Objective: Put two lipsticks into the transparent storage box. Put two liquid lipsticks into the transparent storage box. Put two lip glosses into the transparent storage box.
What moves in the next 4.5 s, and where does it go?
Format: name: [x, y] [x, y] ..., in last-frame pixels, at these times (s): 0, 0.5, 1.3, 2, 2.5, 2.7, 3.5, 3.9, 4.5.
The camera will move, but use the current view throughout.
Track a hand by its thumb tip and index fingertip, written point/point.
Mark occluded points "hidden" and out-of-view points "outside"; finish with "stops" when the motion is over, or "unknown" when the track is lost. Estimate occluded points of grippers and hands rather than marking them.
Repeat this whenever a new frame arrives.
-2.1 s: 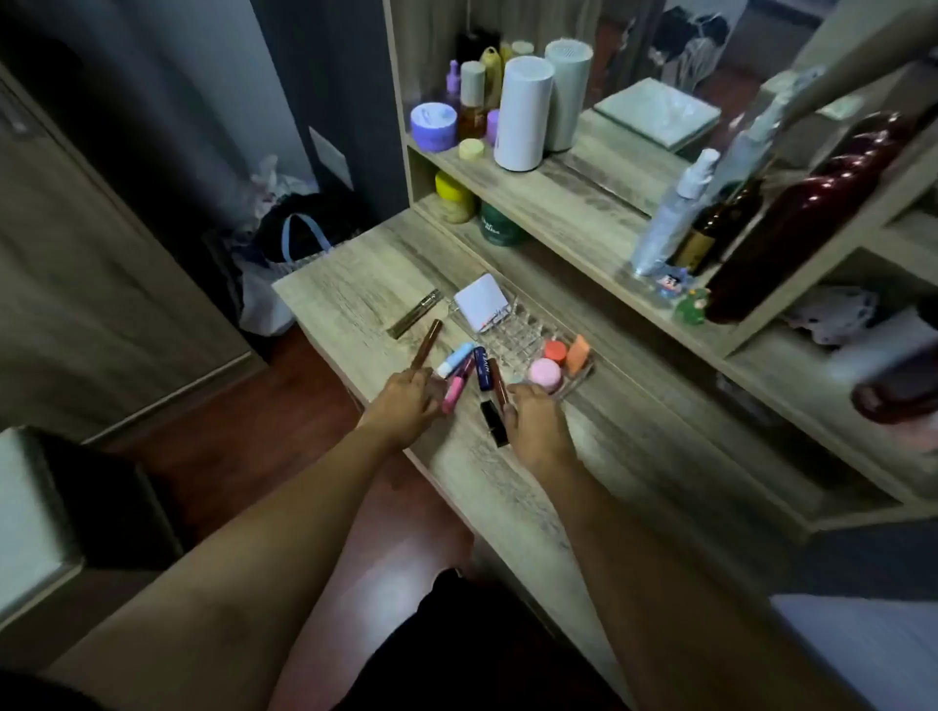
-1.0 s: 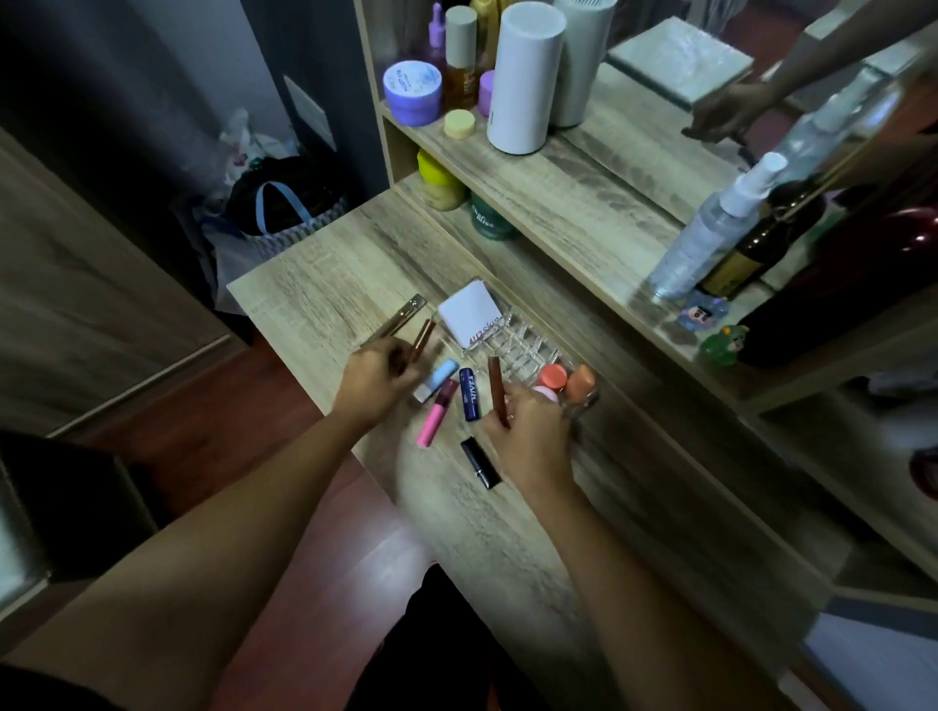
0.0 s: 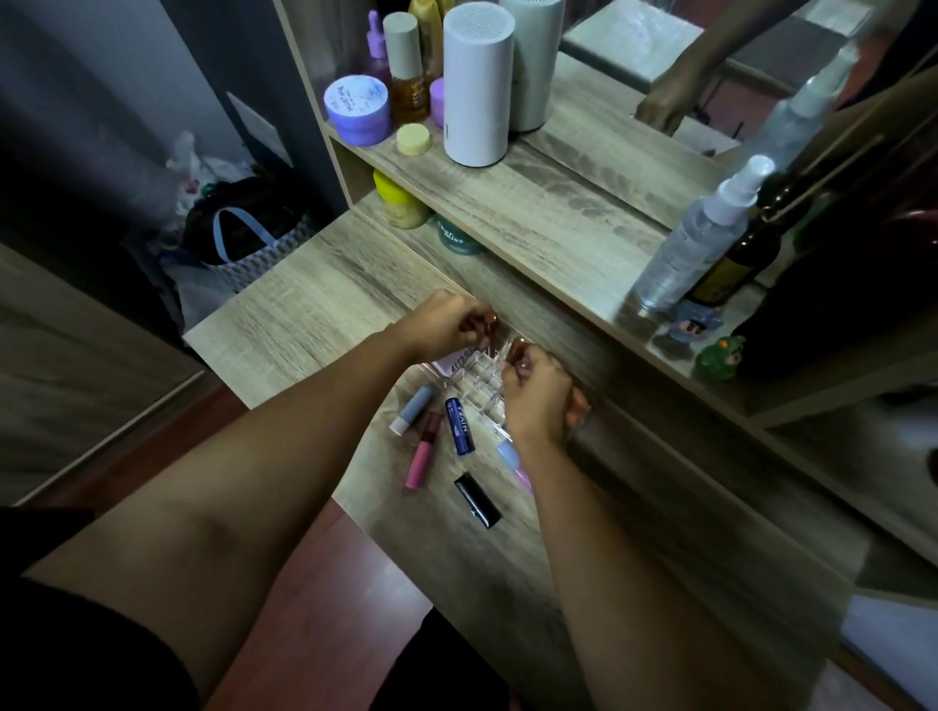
gold and silver liquid lipstick: hidden hidden [382, 347] [385, 328] [465, 326] [474, 336] [474, 346] stops
blue and pink liquid lipstick: [516, 465] [516, 465] [510, 456] [511, 435] [539, 374] [542, 372] [531, 365] stops
light blue lip balm: [412, 409] [412, 409] [412, 409] [412, 409] [412, 409] [412, 409] [412, 409] [412, 409] [419, 390]
left hand: [472, 336]/[489, 325] [477, 337]/[493, 320] [366, 375]/[353, 364] [385, 364]/[380, 349] [471, 335]/[472, 324] [479, 353]/[484, 334] [471, 367]/[478, 342] [423, 387]/[418, 383] [420, 405]/[412, 395]
right hand: [507, 369]/[511, 354] [505, 367]/[517, 354] [506, 489]/[522, 450] [502, 451]/[525, 404] [527, 381]/[544, 361] [530, 380]/[545, 360] [527, 379]/[544, 354] [476, 436]/[486, 425] [466, 445]/[476, 432]

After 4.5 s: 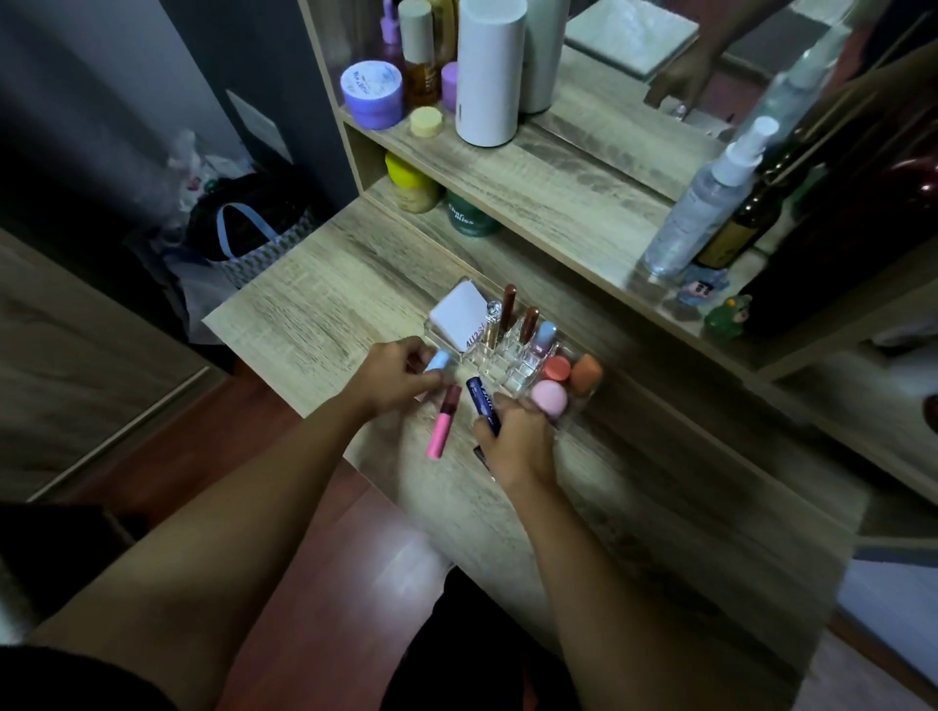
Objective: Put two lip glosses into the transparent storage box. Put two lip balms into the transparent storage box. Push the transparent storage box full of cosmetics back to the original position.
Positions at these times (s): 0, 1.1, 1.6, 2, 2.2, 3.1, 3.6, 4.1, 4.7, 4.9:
light blue lip balm: [435, 365] [504, 347] stops
dark blue lip balm: [484, 403] [527, 357] stops
pink lip gloss with maroon cap: [443, 422] hidden hidden [440, 415] [442, 419] [473, 340] [480, 344] [483, 359] stops
black lipstick: [482, 459] [482, 459] [482, 459] [489, 459] [491, 456] [496, 367] [499, 368] [503, 376] stops
left hand: [438, 378]/[430, 368] [499, 356]/[503, 337] [491, 361]/[493, 350] [451, 414]/[421, 409] [457, 430]/[435, 427] [468, 356]/[469, 336] [466, 358]/[470, 337] [439, 343]/[447, 328] [433, 327]/[434, 311] [426, 331]/[435, 314]
right hand: [484, 415]/[492, 404] [526, 375]/[532, 357] [528, 381]/[536, 365] [480, 466]/[498, 445] [493, 469]/[499, 448] [487, 378]/[504, 355] [489, 373]/[498, 360] [488, 397]/[513, 390] [521, 412]/[592, 393] [524, 413]/[585, 386]

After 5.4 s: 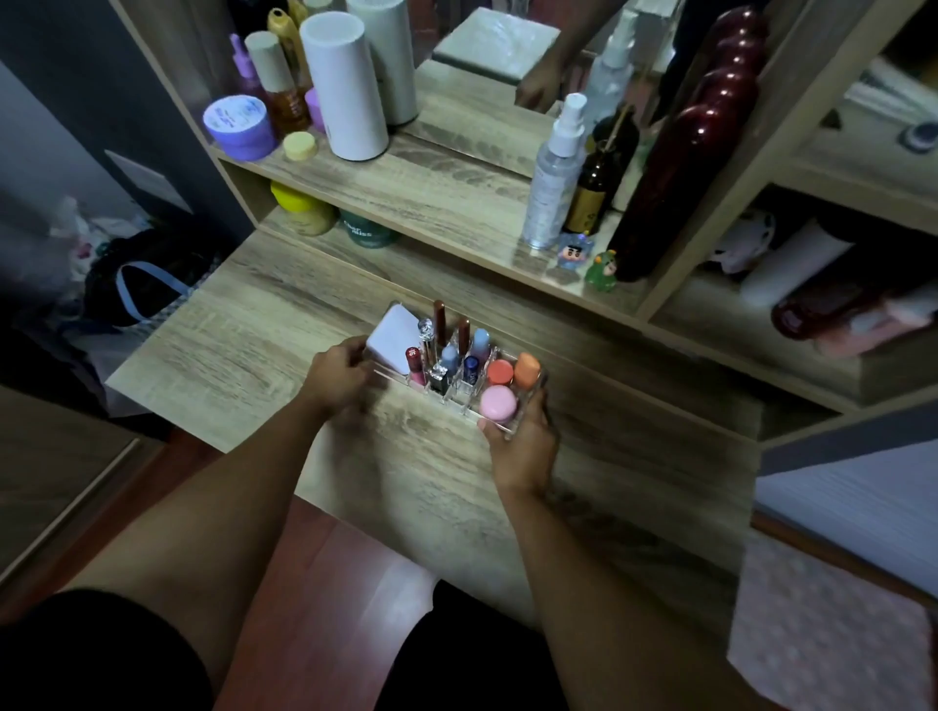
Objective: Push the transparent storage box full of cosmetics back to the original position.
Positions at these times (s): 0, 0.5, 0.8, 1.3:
transparent cosmetics storage box: [453, 367] [515, 396] [561, 413] [615, 423]
left hand: [365, 368]/[375, 345] [424, 402]/[435, 370] [464, 418]/[475, 380] [517, 427]/[524, 389]
right hand: [482, 421]/[544, 378] [554, 456]/[604, 406] [600, 470]/[653, 418] [656, 482]/[703, 429]

